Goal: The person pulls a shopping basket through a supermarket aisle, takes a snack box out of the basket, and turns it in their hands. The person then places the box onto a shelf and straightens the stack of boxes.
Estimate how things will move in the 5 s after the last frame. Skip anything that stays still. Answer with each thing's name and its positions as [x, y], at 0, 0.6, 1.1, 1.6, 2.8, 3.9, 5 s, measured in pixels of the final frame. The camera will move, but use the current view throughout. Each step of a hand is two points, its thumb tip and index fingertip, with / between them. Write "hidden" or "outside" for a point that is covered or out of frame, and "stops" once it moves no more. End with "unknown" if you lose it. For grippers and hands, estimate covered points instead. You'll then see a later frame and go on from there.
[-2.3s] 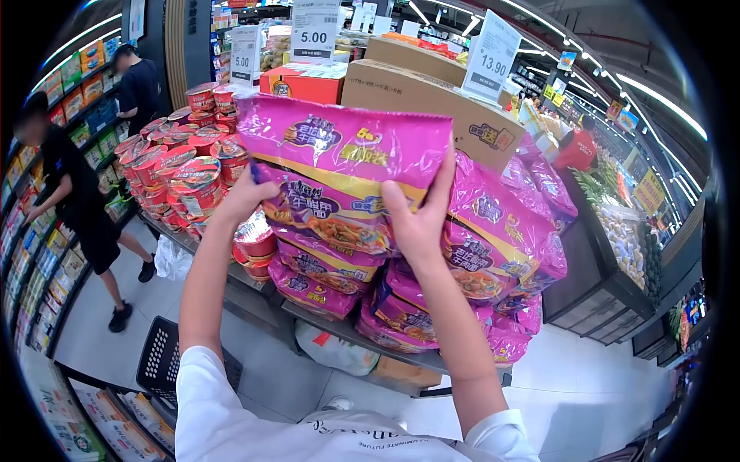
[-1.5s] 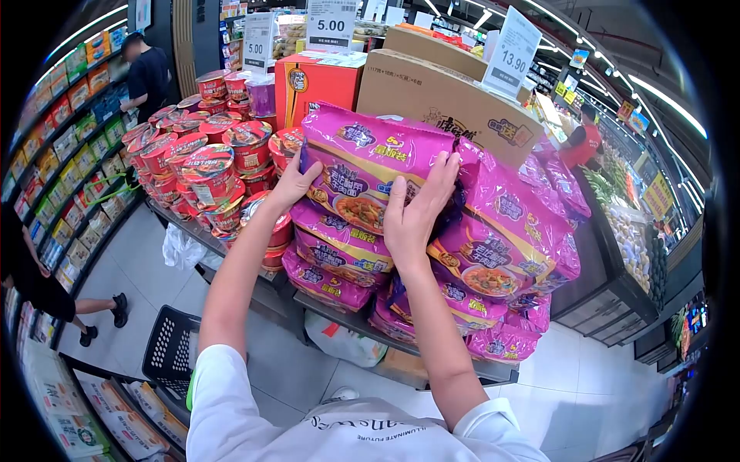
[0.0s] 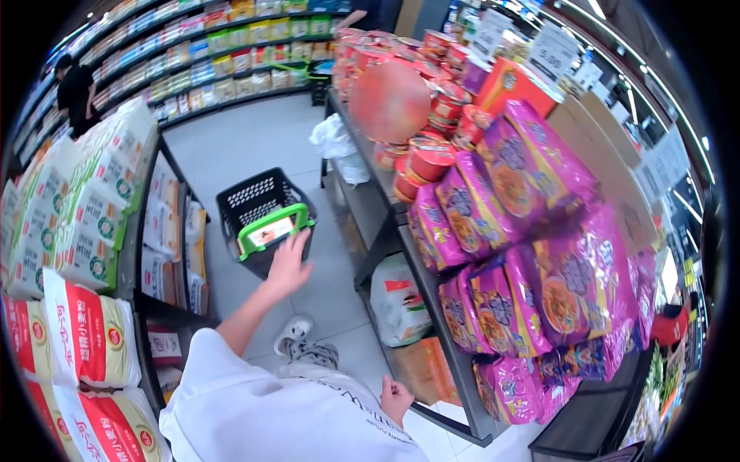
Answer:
black shopping basket with green handle: [264, 217] [263, 211] [275, 232] [293, 286] [330, 386] [366, 441] outside
orange and white snack box: [269, 233] [249, 211] [260, 237] [287, 329] [308, 430] [355, 460] outside
left hand: [311, 264]/[306, 232] [270, 230]/[263, 232] [274, 269]/[265, 266] [278, 351]/[269, 339] [260, 446]/[264, 439] [300, 435]/[312, 430] [371, 455]/[381, 453]
right hand: [384, 381]/[384, 381] [303, 316]/[307, 315] [304, 372]/[314, 368] [305, 396]/[325, 377] [270, 449]/[279, 450] [297, 438]/[299, 444] outside

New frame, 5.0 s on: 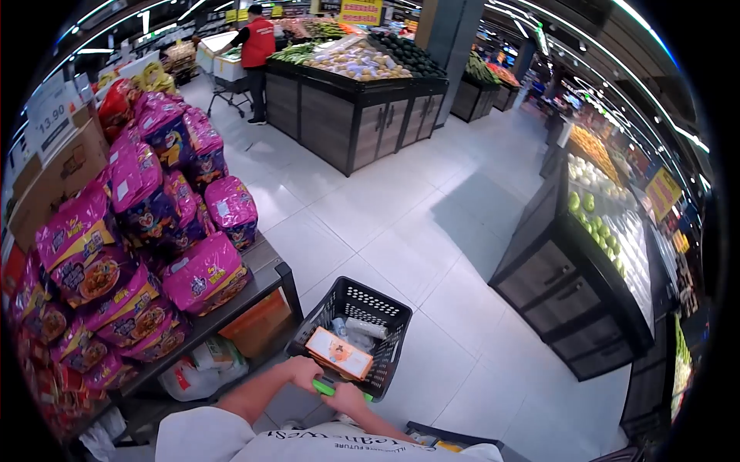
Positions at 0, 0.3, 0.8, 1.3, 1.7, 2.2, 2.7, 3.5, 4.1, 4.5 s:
black shopping basket with green handle: [354, 335] [359, 304] [353, 248] [342, 209] [336, 185] [319, 160] [298, 143] [266, 126] [255, 115] [249, 111]
orange and white snack box: [339, 352] [349, 324] [349, 267] [339, 228] [335, 200] [324, 172] [301, 152] [269, 134] [258, 122] [252, 116]
left hand: [313, 393]/[312, 381] [339, 357]/[338, 346] [369, 290]/[365, 284] [372, 245]/[369, 243] [364, 212]/[361, 210] [342, 184]/[336, 185] [314, 161]/[310, 163] [281, 135]/[278, 137] [269, 123]/[266, 126] [261, 120]/[258, 122]
right hand: [323, 397]/[335, 395] [349, 360]/[359, 354] [378, 292]/[382, 286] [377, 244]/[382, 242] [370, 214]/[373, 212] [347, 180]/[346, 181] [319, 156]/[319, 157] [285, 137]/[287, 140] [272, 123]/[277, 127] [264, 116]/[266, 120]

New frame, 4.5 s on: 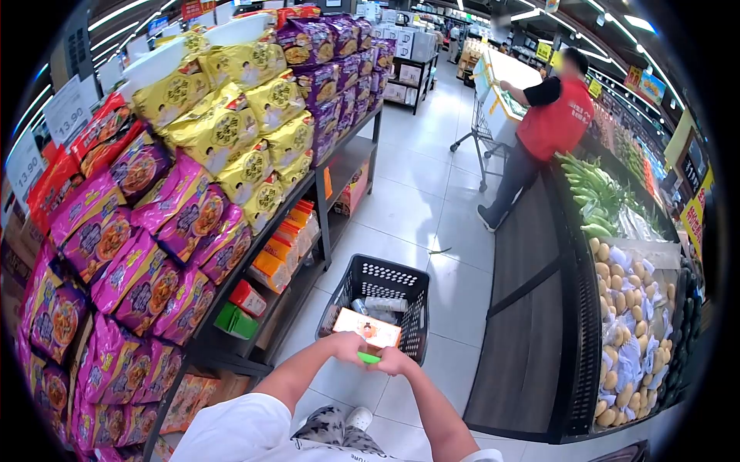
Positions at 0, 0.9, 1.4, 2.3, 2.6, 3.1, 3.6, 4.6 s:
black shopping basket with green handle: [377, 307] [393, 232] [400, 205] [418, 159] [418, 151] [418, 132] [420, 120] [419, 103]
orange and white snack box: [367, 329] [380, 247] [388, 218] [412, 170] [413, 160] [412, 139] [415, 126] [421, 108]
left hand: [359, 366]/[359, 355] [382, 280]/[383, 275] [393, 241]/[392, 234] [407, 184]/[404, 182] [408, 169]/[406, 168] [411, 149]/[409, 149] [417, 134]/[415, 135] [427, 117]/[423, 118]
right hand: [368, 369]/[376, 366] [389, 281]/[397, 281] [398, 247]/[406, 248] [413, 182]/[417, 188] [414, 173]/[415, 178] [416, 149]/[420, 154] [420, 133]/[424, 137] [432, 113]/[432, 115]

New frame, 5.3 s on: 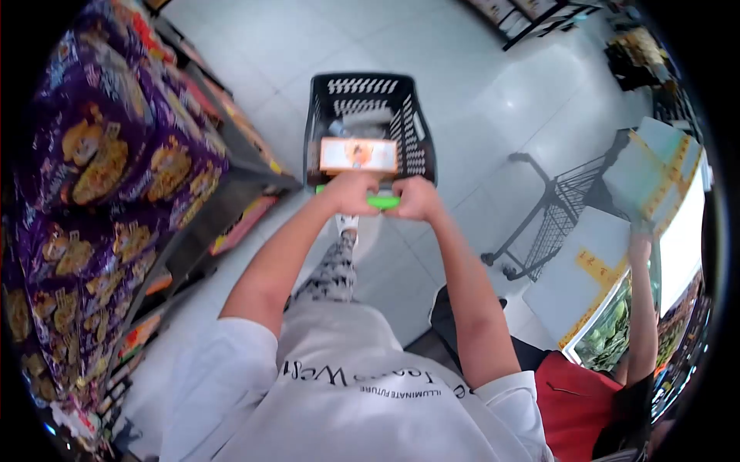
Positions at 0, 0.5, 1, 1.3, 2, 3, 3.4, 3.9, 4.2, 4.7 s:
black shopping basket with green handle: [367, 132] [358, 101] [358, 78] [364, 68] [327, 20] outside outside outside outside outside
orange and white snack box: [358, 156] [351, 120] [360, 98] [368, 87] [329, 37] outside outside outside outside outside
left hand: [372, 212]/[371, 196] [375, 180]/[373, 165] [385, 156]/[374, 142] [392, 139]/[383, 135] [355, 66]/[346, 68] outside outside outside outside outside
right hand: [388, 213]/[399, 200] [391, 182]/[403, 171] [405, 155]/[408, 144] [406, 135]/[406, 125] [367, 57]/[371, 52] outside outside outside outside outside

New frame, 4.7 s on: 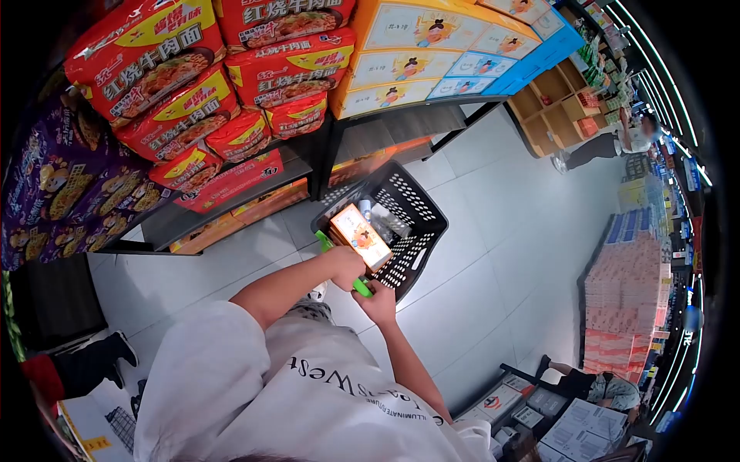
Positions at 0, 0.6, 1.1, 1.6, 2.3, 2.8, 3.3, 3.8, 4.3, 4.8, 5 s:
black shopping basket with green handle: [382, 229] [402, 209] [427, 218] [446, 228] [452, 234] [460, 231] [457, 216] [436, 191] [426, 186] stops
orange and white snack box: [361, 238] [382, 217] [416, 233] [442, 251] [450, 261] [459, 260] [459, 239] [439, 208] [424, 194] stops
left hand: [346, 285]/[347, 277] [382, 262]/[382, 255] [429, 284]/[427, 276] [474, 294]/[474, 289] [486, 299]/[486, 288] [484, 301]/[487, 292] [484, 280]/[487, 270] [481, 255]/[471, 251] [378, 232]/[372, 228] [395, 223]/[393, 219] [399, 222]/[393, 223]
right hand: [355, 293]/[367, 290] [390, 269]/[397, 265] [436, 288]/[437, 282] [480, 293]/[482, 283] [500, 285]/[499, 274] [501, 292]/[502, 282] [499, 270]/[501, 261] [499, 256]/[496, 250] [496, 254]/[498, 247] [497, 252]/[496, 246] [499, 254]/[493, 248]

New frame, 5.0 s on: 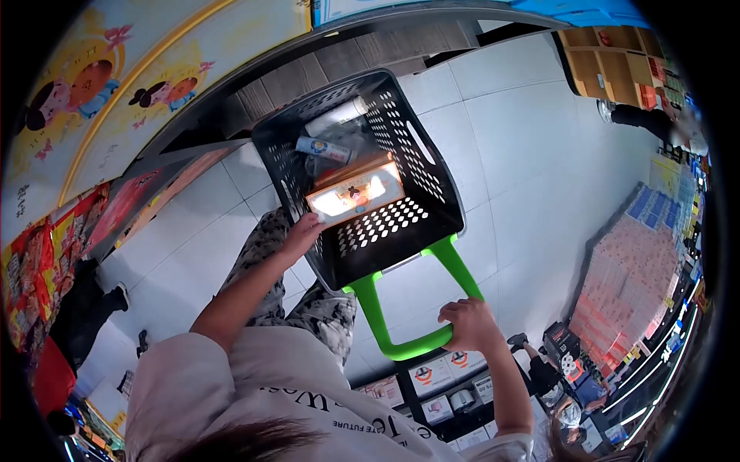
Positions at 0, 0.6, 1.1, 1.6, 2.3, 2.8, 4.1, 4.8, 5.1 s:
orange and white snack box: [355, 193] [354, 192] [360, 193] [355, 167] outside hidden outside [280, 368] [273, 375]
left hand: [323, 225]/[320, 217] [313, 199]/[315, 214] [308, 195]/[315, 204] [289, 197]/[298, 201] [146, 459]/[85, 431] unknown
right hand: [448, 341]/[446, 323] [394, 177]/[401, 176] [393, 169]/[399, 169] [420, 133]/[414, 128] outside outside outside [487, 385]/[471, 324] [503, 388]/[456, 337]

